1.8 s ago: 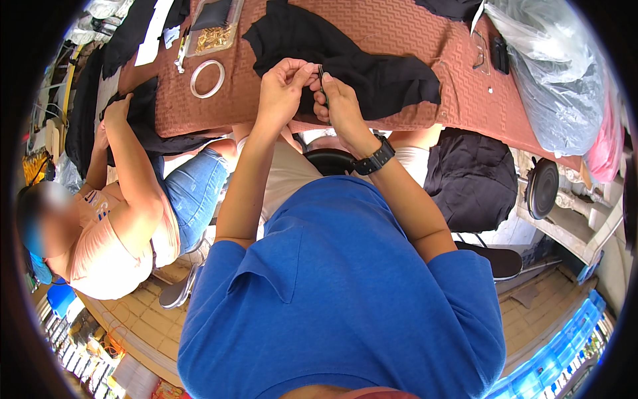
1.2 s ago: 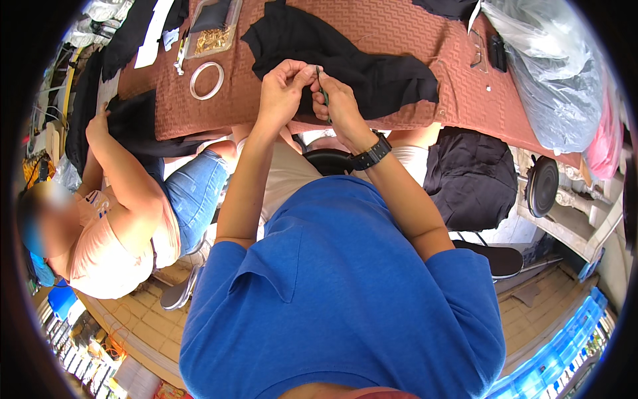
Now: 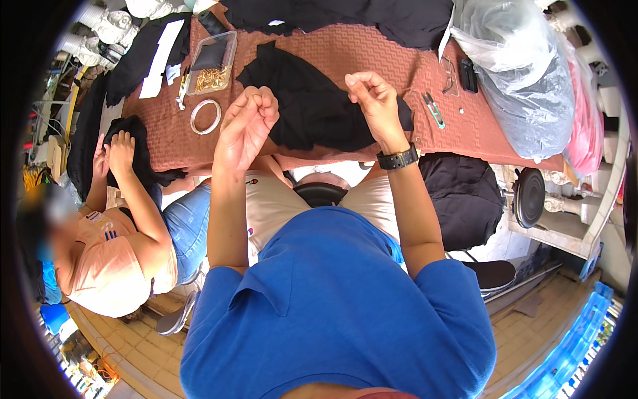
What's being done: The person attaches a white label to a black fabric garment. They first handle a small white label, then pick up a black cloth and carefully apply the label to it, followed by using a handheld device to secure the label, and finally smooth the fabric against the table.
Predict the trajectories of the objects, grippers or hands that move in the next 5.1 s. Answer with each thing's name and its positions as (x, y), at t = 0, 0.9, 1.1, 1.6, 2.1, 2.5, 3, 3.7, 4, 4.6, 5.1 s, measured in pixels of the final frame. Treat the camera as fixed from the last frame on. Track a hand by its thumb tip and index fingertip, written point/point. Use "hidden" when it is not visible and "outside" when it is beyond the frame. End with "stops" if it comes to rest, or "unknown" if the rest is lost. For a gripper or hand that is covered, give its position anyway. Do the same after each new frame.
sewing needle with thread: hidden (308, 103) (309, 102) (309, 105) (301, 104) (306, 100) (311, 105) (324, 108) (325, 108) (329, 105) (323, 106)
left hand: (248, 102)/(255, 103) (307, 122)/(315, 96) (308, 122)/(311, 93) (304, 112)/(302, 100) (295, 97)/(295, 93) (300, 101)/(299, 97) (303, 106)/(302, 104) (317, 112)/(316, 109) (317, 113)/(315, 111) (324, 109)/(324, 103) (326, 114)/(324, 110)
right hand: (347, 81)/(344, 83) (313, 111)/(310, 106) (314, 108)/(310, 104) (316, 109)/(311, 106) (316, 119)/(307, 109) (318, 106)/(310, 99) (316, 110)/(314, 106) (327, 111)/(326, 109) (326, 113)/(325, 112) (327, 111)/(325, 109) (328, 112)/(326, 105)

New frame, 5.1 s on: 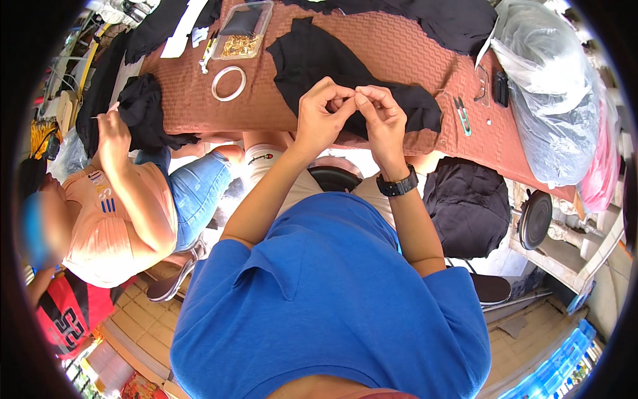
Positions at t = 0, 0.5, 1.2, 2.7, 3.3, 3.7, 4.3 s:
black fabric garment piece: (341, 72) (341, 72) (341, 72) (341, 90) (360, 89) (349, 78) (390, 19)
sewing needle with thread: (356, 92) (436, 110) (480, 81) hidden hidden hidden hidden
left hand: (357, 100)/(356, 96) (335, 113)/(333, 112) (350, 160)/(357, 143) (293, 56)/(296, 59) (284, 25)/(295, 30) (235, 9)/(246, 10) outside
right hand: (360, 99)/(360, 91) (456, 104)/(454, 102) (477, 88)/(475, 82) (394, 94)/(391, 97) (444, 52)/(442, 50) (447, 61)/(436, 47) (544, 3)/outside

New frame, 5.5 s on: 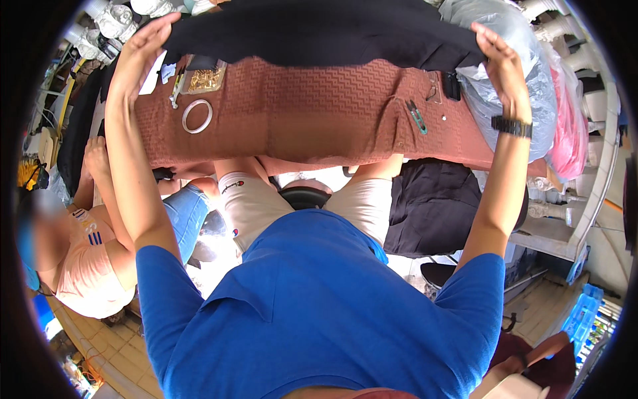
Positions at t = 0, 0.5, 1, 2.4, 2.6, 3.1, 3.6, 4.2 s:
black fabric garment piece: (324, 35) (320, 97) (304, 91) (304, 91) (304, 91) (304, 91) (304, 91) (321, 86)
small white label: hidden (360, 97) (360, 97) (360, 104) (367, 95) (227, 73) hidden hidden
left hand: (170, 29)/(180, 17) (212, 148)/(216, 140) (320, 109)/(320, 101) (358, 117)/(354, 104) (358, 117)/(354, 103) (301, 122)/(298, 107) (301, 122)/(299, 109) (331, 104)/(332, 97)
right hand: (481, 37)/(473, 26) (412, 151)/(410, 145) (372, 105)/(371, 101) (364, 102)/(363, 99) (369, 94)/(368, 93) (233, 72)/(238, 70) (226, 62)/(239, 52) (376, 113)/(371, 101)

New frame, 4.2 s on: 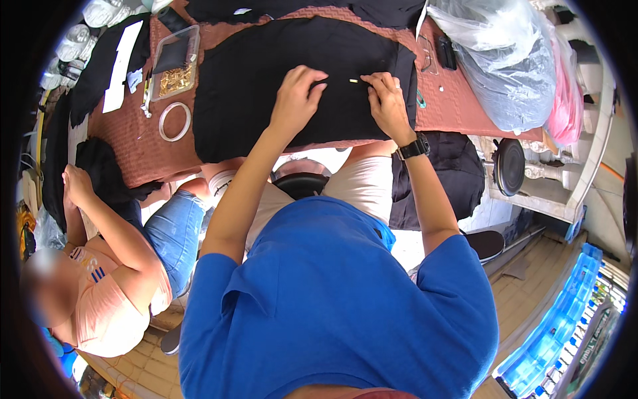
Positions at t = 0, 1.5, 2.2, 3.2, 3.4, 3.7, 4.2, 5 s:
black fabric garment piece: (311, 70) (293, 97) (228, 73) (309, 80) (355, 67) (338, 39) (320, 84) (320, 131)
left hand: (321, 86)/(321, 78) (273, 125)/(273, 115) (215, 103)/(224, 89) (212, 76)/(230, 64) (201, 48)/(231, 36) (214, 4)/outside (189, 114)/(181, 100) (137, 157)/(131, 143)
right hand: (370, 90)/(363, 78) (247, 210)/(240, 201) (328, 26)/(322, 16) (442, 32)/(418, 22) (471, 14)/(470, 12) (471, 12)/(472, 1) (438, 103)/(433, 89) (494, 121)/(495, 106)

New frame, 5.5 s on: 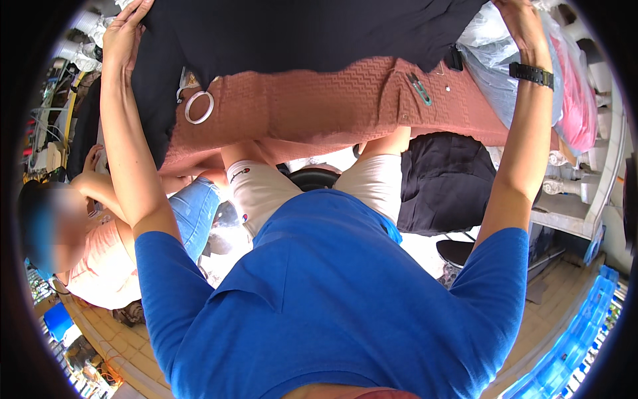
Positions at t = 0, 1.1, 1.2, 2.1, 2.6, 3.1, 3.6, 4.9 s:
black fabric garment piece: (304, 32) (346, 56) (358, 55) (470, 167) (438, 183) (426, 186) stops
black fabric garment piece: hidden hidden hidden hidden hidden hidden outside (287, 73)
left hand: outside (168, 90)/(172, 78) (160, 90)/(163, 79) (422, 193)/(425, 189) (397, 235)/(397, 232) (392, 235)/(400, 227) (304, 93)/(299, 90) (231, 23)/(256, 14)
right hand: outside (514, 89)/(513, 80) (529, 99)/(529, 89) (560, 178)/(561, 179) (502, 207)/(510, 202) (472, 168)/(484, 170) (420, 68)/(432, 64) outside/(299, 5)

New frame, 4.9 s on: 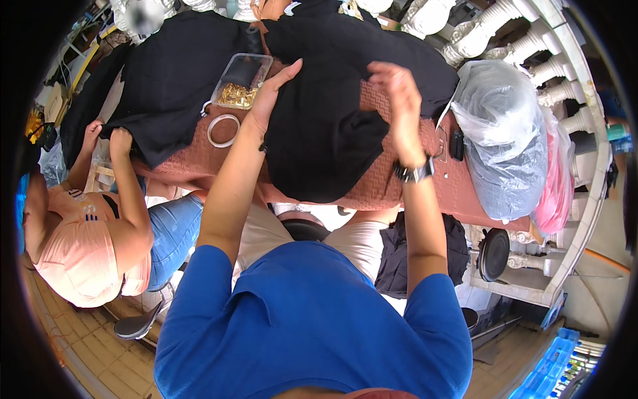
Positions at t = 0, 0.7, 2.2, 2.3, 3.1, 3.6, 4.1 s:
black fabric garment piece: (321, 130) (344, 131) (350, 156) (350, 156) (325, 178) (322, 163) (326, 160)
left hand: (298, 64)/(323, 66) (323, 93)/(327, 81) (263, 201)/(254, 196) (272, 204)/(264, 195) (216, 204)/(218, 209) (297, 86)/(292, 77) (292, 76)/(285, 74)
right hand: (381, 81)/(367, 78) (430, 98)/(425, 87) (417, 219)/(423, 221) (411, 223)/(421, 223) (414, 238)/(415, 244) (387, 121)/(394, 113) (401, 99)/(403, 99)

